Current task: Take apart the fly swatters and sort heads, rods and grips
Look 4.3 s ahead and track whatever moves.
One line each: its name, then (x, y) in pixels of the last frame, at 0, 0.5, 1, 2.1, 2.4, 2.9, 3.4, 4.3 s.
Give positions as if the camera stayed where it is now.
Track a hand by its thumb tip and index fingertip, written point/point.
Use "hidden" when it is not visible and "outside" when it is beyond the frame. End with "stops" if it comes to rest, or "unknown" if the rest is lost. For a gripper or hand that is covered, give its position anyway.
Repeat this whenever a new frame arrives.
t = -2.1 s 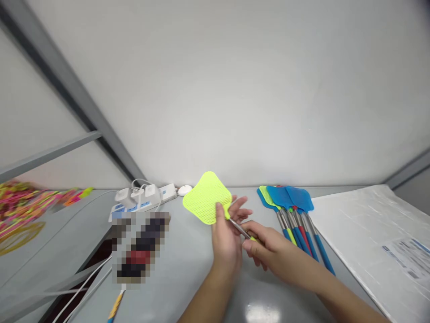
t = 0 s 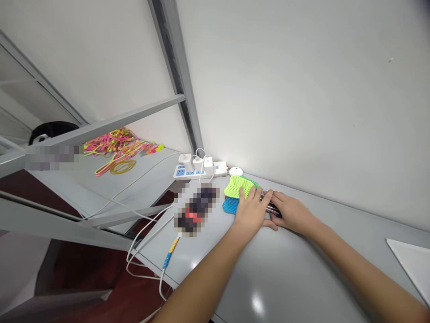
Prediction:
lime green swatter head: (238, 187) (240, 185) (241, 183) (245, 186) (244, 188) (242, 186) (241, 178) (297, 301)
metal swatter rod: hidden hidden (268, 192) hidden hidden hidden (275, 193) (327, 255)
lime green swatter grip: hidden hidden hidden (299, 201) (298, 201) (295, 201) (293, 200) (359, 244)
left hand: (281, 225)/(272, 190) (288, 217)/(279, 189) (324, 239)/(319, 242) (305, 213)/(286, 199) (304, 213)/(287, 200) (281, 199)/(276, 198) (262, 187)/(266, 194) (320, 270)/(306, 265)
right hand: (275, 212)/(264, 198) (281, 214)/(278, 190) (316, 241)/(315, 245) (317, 239)/(317, 246) (316, 239)/(316, 247) (317, 240)/(317, 248) (318, 240)/(315, 246) (346, 231)/(343, 246)

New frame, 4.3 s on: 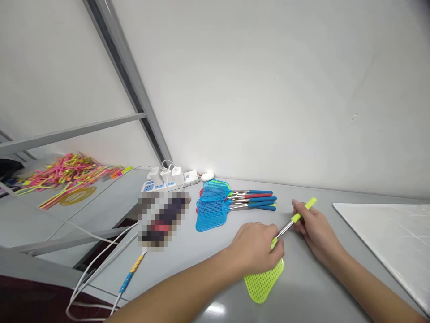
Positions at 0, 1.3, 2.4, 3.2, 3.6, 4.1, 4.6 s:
lime green swatter head: (263, 276) (211, 298) (190, 247) (181, 239) stops
metal swatter rod: (286, 228) hidden (287, 265) (273, 269) (262, 266) (265, 237) (259, 240)
lime green swatter grip: (304, 209) (320, 271) (355, 272) (331, 274) (324, 272) (289, 240) (286, 248)
left hand: (282, 242)/(273, 243) (247, 302)/(240, 287) (222, 277)/(223, 269) (202, 251)/(207, 249) (242, 269)/(238, 256) (258, 239)/(252, 241) (257, 241)/(246, 244)
right hand: (294, 202)/(297, 217) (268, 286)/(260, 292) (286, 271)/(281, 269) (272, 277)/(265, 273) (271, 273)/(262, 266) (282, 242)/(283, 242) (282, 249)/(281, 251)

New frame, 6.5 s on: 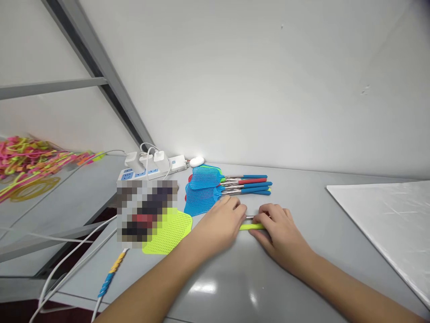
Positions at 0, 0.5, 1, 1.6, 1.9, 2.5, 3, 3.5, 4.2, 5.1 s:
lime green swatter head: (167, 231) (167, 231) (167, 231) (167, 231) (167, 231) (167, 231) (167, 231) (167, 231) (191, 241) hidden
blue swatter head: (206, 178) (206, 178) (206, 178) (209, 167) (234, 157) (246, 204) (204, 281) (207, 280) (181, 251) (171, 239)
metal swatter rod: hidden hidden (230, 181) (233, 171) (263, 168) (284, 215) (317, 263) (266, 311) (223, 270) (211, 245)
blue swatter grip: hidden hidden hidden hidden hidden hidden (414, 276) (296, 256) (259, 250) (246, 242)
left hand: (246, 218)/(243, 221) (245, 222)/(244, 219) (254, 226)/(242, 216) (222, 203)/(220, 199) (215, 196)/(212, 191) (228, 206)/(241, 195) (187, 252)/(203, 247) (170, 269)/(180, 257) (173, 281)/(156, 250) (166, 266)/(163, 249)
right hand: (256, 227)/(256, 225) (265, 215)/(263, 214) (241, 182)/(239, 186) (229, 170)/(231, 173) (257, 174)/(253, 169) (285, 217)/(286, 230) (300, 262)/(295, 252) (254, 290)/(226, 272) (219, 261)/(198, 247) (201, 242)/(200, 240)

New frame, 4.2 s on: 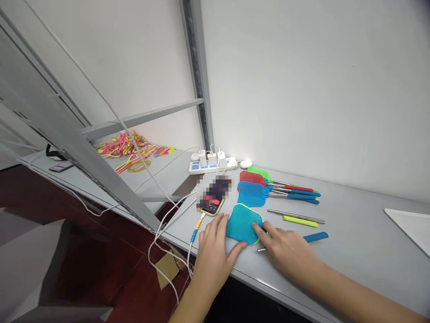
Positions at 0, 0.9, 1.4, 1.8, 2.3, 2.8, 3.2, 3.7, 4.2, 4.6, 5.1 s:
blue swatter head: (244, 224) (232, 215) (232, 215) (230, 212) stops
metal swatter rod: (279, 246) (266, 227) (274, 232) (298, 243) (299, 246) (333, 231) (323, 230) (302, 219) (282, 209) (267, 200) (290, 199)
blue swatter grip: (314, 238) (298, 231) (312, 235) (343, 244) (343, 264) (385, 262) (364, 250) (346, 245) (323, 246) (391, 218) (292, 226)
left hand: (240, 242)/(230, 217) (230, 232)/(228, 220) (227, 230)/(229, 220) (289, 244)/(285, 247) (290, 238)/(287, 247) (351, 242)/(331, 230) (344, 247)/(321, 234) (321, 240)/(320, 240) (317, 247)/(295, 249) (276, 206)/(260, 221) (288, 197)/(283, 203)
right hand: (274, 240)/(255, 225) (256, 223)/(254, 222) (265, 228)/(265, 231) (292, 239)/(287, 242) (344, 268)/(359, 287) (386, 251)/(400, 281) (368, 260)/(385, 275) (346, 244)/(364, 265) (319, 251)/(338, 262) (377, 226)/(388, 234) (305, 229)/(299, 230)

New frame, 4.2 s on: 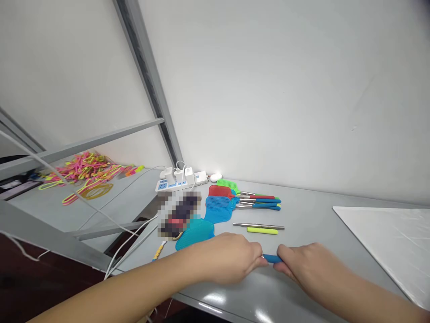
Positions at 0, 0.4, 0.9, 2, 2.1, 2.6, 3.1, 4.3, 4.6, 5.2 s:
metal swatter rod: (241, 226) (226, 219) (255, 211) (264, 223) (264, 222) (257, 226) stops
blue swatter grip: (277, 259) (331, 221) (258, 239) (265, 233) (265, 232) (264, 240) stops
red swatter head: (220, 191) (220, 191) (220, 191) (220, 191) (220, 191) (220, 191) (220, 191) (261, 221) (270, 224) (241, 229)
metal swatter rod: (243, 196) (243, 196) (243, 196) (243, 196) (243, 196) (243, 196) (241, 196) (286, 221) (313, 237) (294, 267)
red swatter grip: (263, 197) (263, 197) (263, 197) (263, 197) (263, 197) (263, 197) hidden hidden (387, 253) (332, 244)
left hand: (265, 265)/(249, 269) (227, 227)/(213, 245) (249, 211)/(246, 218) (262, 240)/(263, 224) (262, 240)/(262, 225) (249, 215)/(243, 218) (235, 210)/(231, 206) (257, 215)/(258, 208) (264, 220)/(260, 220) (241, 211)/(239, 202)
right hand: (273, 266)/(290, 274) (321, 231)/(331, 237) (266, 242)/(262, 243) (272, 231)/(271, 220) (277, 224)/(275, 218) (278, 221)/(274, 219) (240, 198)/(240, 197) (287, 228)/(303, 246) (309, 240)/(309, 246) (278, 253)/(272, 238)

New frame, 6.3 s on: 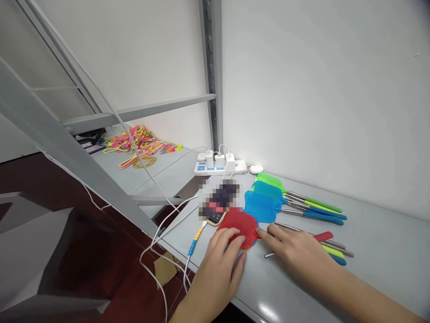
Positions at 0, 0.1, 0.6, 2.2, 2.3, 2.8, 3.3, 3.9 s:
red swatter head: (239, 228) (239, 227) (241, 224) (254, 234) stops
metal swatter rod: (282, 249) (284, 247) (276, 242) hidden hidden hidden hidden (328, 218)
red swatter grip: (321, 238) (326, 240) (314, 245) outside outside (390, 318) outside (328, 267)
left hand: (241, 256)/(248, 240) (244, 254)/(249, 238) (247, 246)/(248, 230) outside outside outside outside/(355, 322) (318, 220)/(305, 223)
right hand: (279, 242)/(261, 234) (274, 240)/(265, 234) (263, 239)/(263, 236) outside outside outside outside (348, 282)/(338, 270)

